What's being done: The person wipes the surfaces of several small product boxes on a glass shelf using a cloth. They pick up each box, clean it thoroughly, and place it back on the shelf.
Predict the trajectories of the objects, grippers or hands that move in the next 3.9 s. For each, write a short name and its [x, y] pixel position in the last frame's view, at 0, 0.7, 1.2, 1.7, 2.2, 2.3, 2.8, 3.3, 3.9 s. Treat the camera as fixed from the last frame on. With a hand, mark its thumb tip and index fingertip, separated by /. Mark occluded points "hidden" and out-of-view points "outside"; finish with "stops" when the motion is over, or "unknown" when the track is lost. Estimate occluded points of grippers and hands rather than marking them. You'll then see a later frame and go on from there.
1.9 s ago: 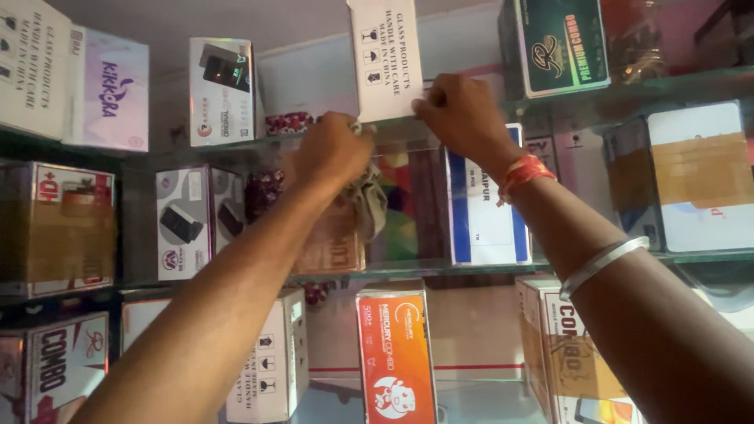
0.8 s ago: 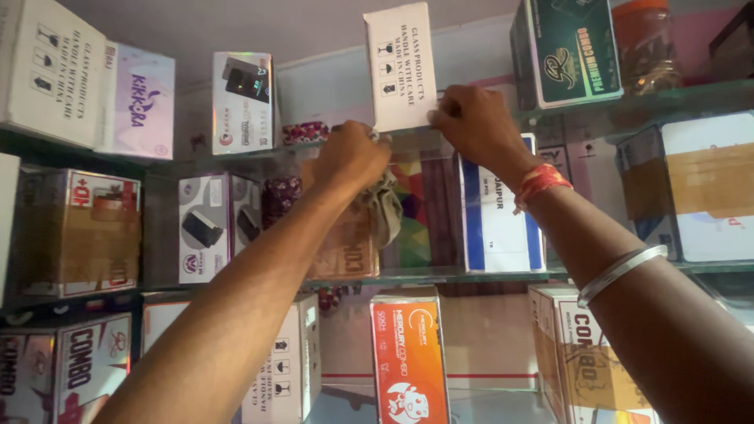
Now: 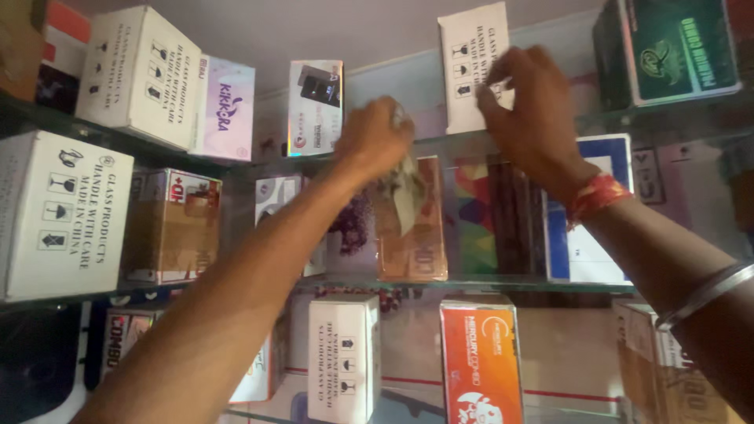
grey-beige cloth: [403, 186] [292, 174] [307, 177] [305, 168] [300, 149] [305, 143] [319, 124] [368, 139] hidden
white holographic Rexten combo box: [316, 107] [316, 107] [311, 103] [326, 98] [333, 75] [335, 70] [358, 48] [368, 49] [363, 65]
left hand: [408, 123]/[397, 117] [288, 126]/[277, 123] [296, 130]/[292, 138] [290, 118]/[293, 131] [286, 98]/[282, 105] [289, 97]/[286, 107] [288, 94]/[255, 95] [373, 131]/[379, 136] [404, 144]/[406, 131]
right hand: [479, 86]/[494, 78] [349, 72]/[359, 99] [322, 78]/[330, 86] [311, 109]/[339, 124] [303, 114]/[367, 102] [308, 115]/[352, 119] [340, 81]/[404, 26] [363, 78]/[417, 16] [354, 88]/[403, 28]

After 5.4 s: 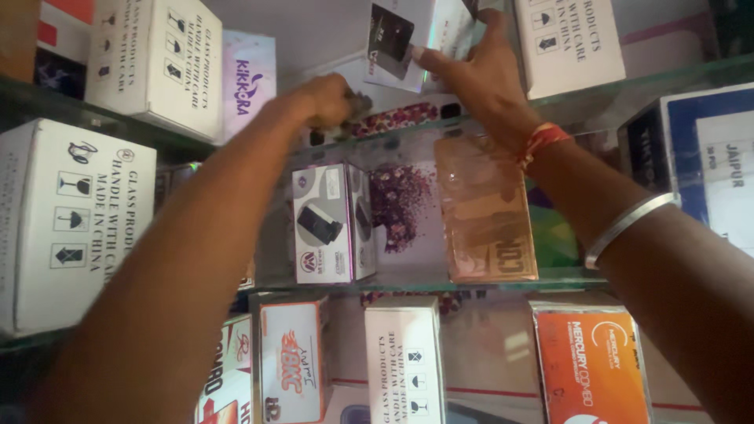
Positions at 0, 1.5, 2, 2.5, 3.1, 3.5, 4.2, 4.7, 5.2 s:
grey-beige cloth: [357, 110] hidden [306, 134] [292, 133] [288, 49] [317, 7] [294, 113] [294, 262] [279, 387]
white holographic Rexten combo box: [415, 41] [419, 38] [414, 38] [405, 34] [378, 42] [368, 64] [372, 214] [374, 341] outside
left hand: [361, 105]/[349, 112] [356, 154]/[350, 151] [335, 145]/[329, 144] [318, 150]/[313, 148] outside [326, 38]/outside [316, 131]/[253, 45] [331, 288]/[272, 228] [333, 400]/[255, 343]
right hand: [424, 62]/[478, 16] [421, 72]/[478, 24] [417, 71]/[472, 23] [414, 66]/[466, 21] [402, 80]/[441, 54] [378, 126]/[407, 107] [386, 299]/[423, 194] outside/[410, 313] outside/[409, 397]

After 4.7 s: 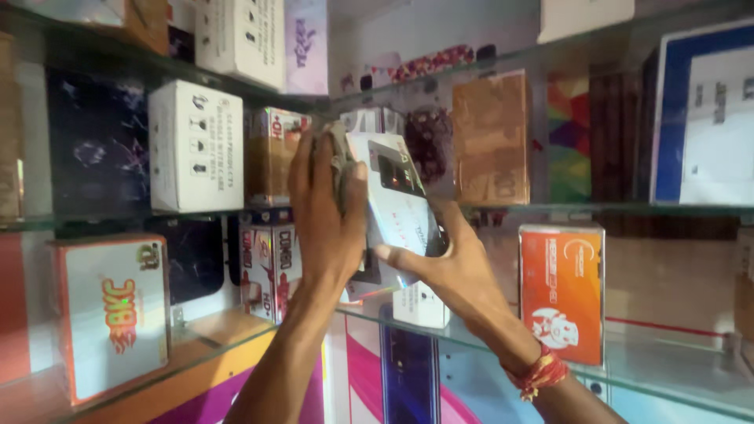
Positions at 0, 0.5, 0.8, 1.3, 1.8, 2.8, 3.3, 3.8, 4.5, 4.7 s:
grey-beige cloth: [337, 155] [326, 221] [332, 256] [332, 309] [312, 334] [330, 382] [357, 415] [354, 363] [360, 360] [338, 360]
white holographic Rexten combo box: [386, 210] [384, 263] [387, 289] [382, 341] [372, 376] [382, 411] [392, 418] [396, 419] [396, 408] [388, 406]
left hand: [359, 173]/[325, 134] [355, 230]/[313, 197] [363, 269]/[324, 237] [375, 322]/[321, 286] [343, 354]/[299, 314] [359, 400]/[318, 359] outside/[336, 381] [361, 385]/[340, 346] [362, 381]/[345, 341] [349, 378]/[333, 347]
right hand: [382, 253]/[418, 200] [380, 309]/[411, 252] [383, 338]/[419, 276] [395, 339]/[418, 327] [393, 366]/[407, 361] [411, 411]/[401, 385] [418, 421]/[410, 386] [421, 422]/[414, 389] [417, 411]/[408, 382] [412, 407]/[405, 378]

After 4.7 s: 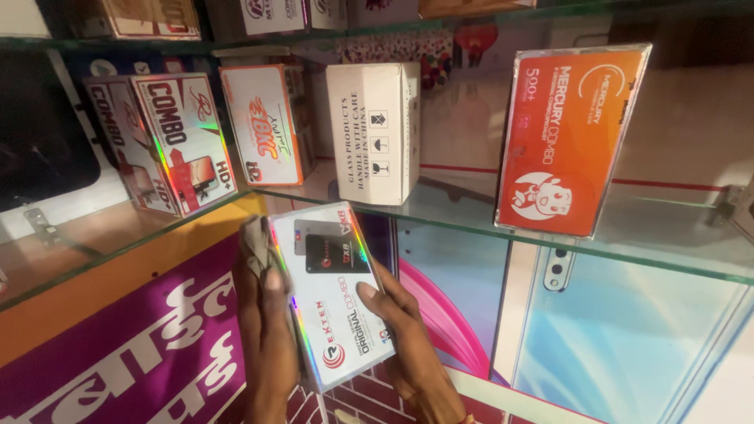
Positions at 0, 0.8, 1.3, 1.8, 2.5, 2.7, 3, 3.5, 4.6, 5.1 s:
grey-beige cloth: [257, 247] [254, 235] [258, 256] [283, 316] [240, 329] [258, 327] [227, 288] [193, 284] [233, 294] [250, 311]
white holographic Rexten combo box: [331, 292] [323, 298] [310, 310] [301, 300] [288, 310] [290, 305] [299, 318] [277, 319] [299, 303] [294, 301]
left hand: [271, 269]/[251, 231] [265, 240]/[239, 206] [268, 280]/[259, 232] [316, 353]/[319, 320] [264, 354]/[247, 312] [281, 356]/[265, 311] [265, 328]/[237, 276] [224, 311]/[196, 272] [282, 312]/[254, 278] [288, 318]/[255, 284]
right hand: [362, 291]/[355, 257] [345, 298]/[343, 258] [324, 316]/[336, 266] [345, 293]/[336, 272] [325, 301]/[319, 264] [322, 305]/[317, 267] [313, 321]/[307, 278] [301, 321]/[307, 275] [316, 310]/[329, 263] [301, 317]/[321, 258]

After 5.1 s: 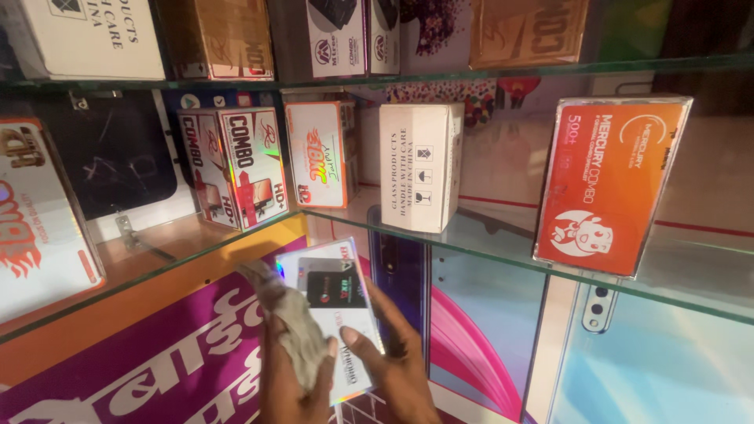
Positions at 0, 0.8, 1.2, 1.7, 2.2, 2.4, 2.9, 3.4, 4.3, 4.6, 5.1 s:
grey-beige cloth: [292, 324] [273, 336] [269, 336] [269, 338] [276, 319] [293, 316] [274, 276] [302, 340] [253, 316] [234, 320] [261, 315]
white holographic Rexten combo box: [333, 318] [323, 315] [322, 309] [332, 314] [334, 314] [337, 316] [335, 342] [338, 315] [303, 334] [313, 325] [327, 312]
left hand: [327, 334]/[297, 299] [317, 334]/[308, 304] [301, 343]/[280, 306] [291, 346]/[281, 316] [300, 381]/[272, 320] [309, 374]/[275, 316] [279, 302]/[251, 249] [323, 363]/[300, 312] [270, 322]/[261, 290] [254, 326]/[238, 296] [278, 340]/[276, 296]
right hand: [340, 334]/[361, 279] [350, 338]/[362, 289] [346, 334]/[376, 284] [368, 323]/[377, 291] [358, 325]/[378, 302] [354, 332]/[375, 297] [339, 369]/[349, 312] [346, 336]/[374, 290] [331, 365]/[350, 306] [356, 340]/[358, 299] [358, 339]/[369, 285]

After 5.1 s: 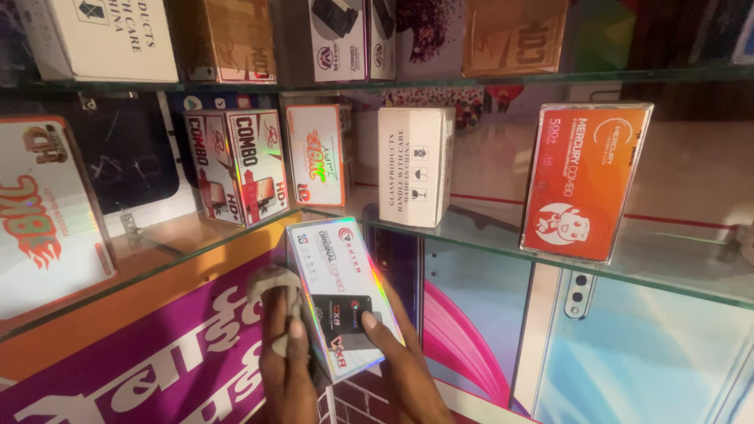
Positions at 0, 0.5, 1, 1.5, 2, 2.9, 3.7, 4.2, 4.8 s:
grey-beige cloth: [275, 300] [320, 310] [283, 262] [275, 265] [282, 311] [295, 304] [311, 273] [299, 264] [327, 277]
white holographic Rexten combo box: [336, 298] [357, 286] [350, 307] [345, 310] [334, 300] [354, 286] [359, 305] [358, 317] [369, 317]
left hand: [293, 322]/[287, 284] [333, 348]/[325, 300] [291, 279]/[283, 234] [288, 274]/[272, 239] [308, 322]/[284, 287] [308, 309]/[299, 275] [325, 292]/[307, 251] [299, 272]/[283, 240] [366, 296]/[319, 242]
right hand: [367, 320]/[374, 274] [384, 308]/[389, 289] [374, 334]/[378, 293] [365, 334]/[374, 287] [372, 319]/[374, 281] [372, 314]/[377, 286] [363, 344]/[385, 284] [368, 370]/[390, 293] [371, 385]/[401, 290]

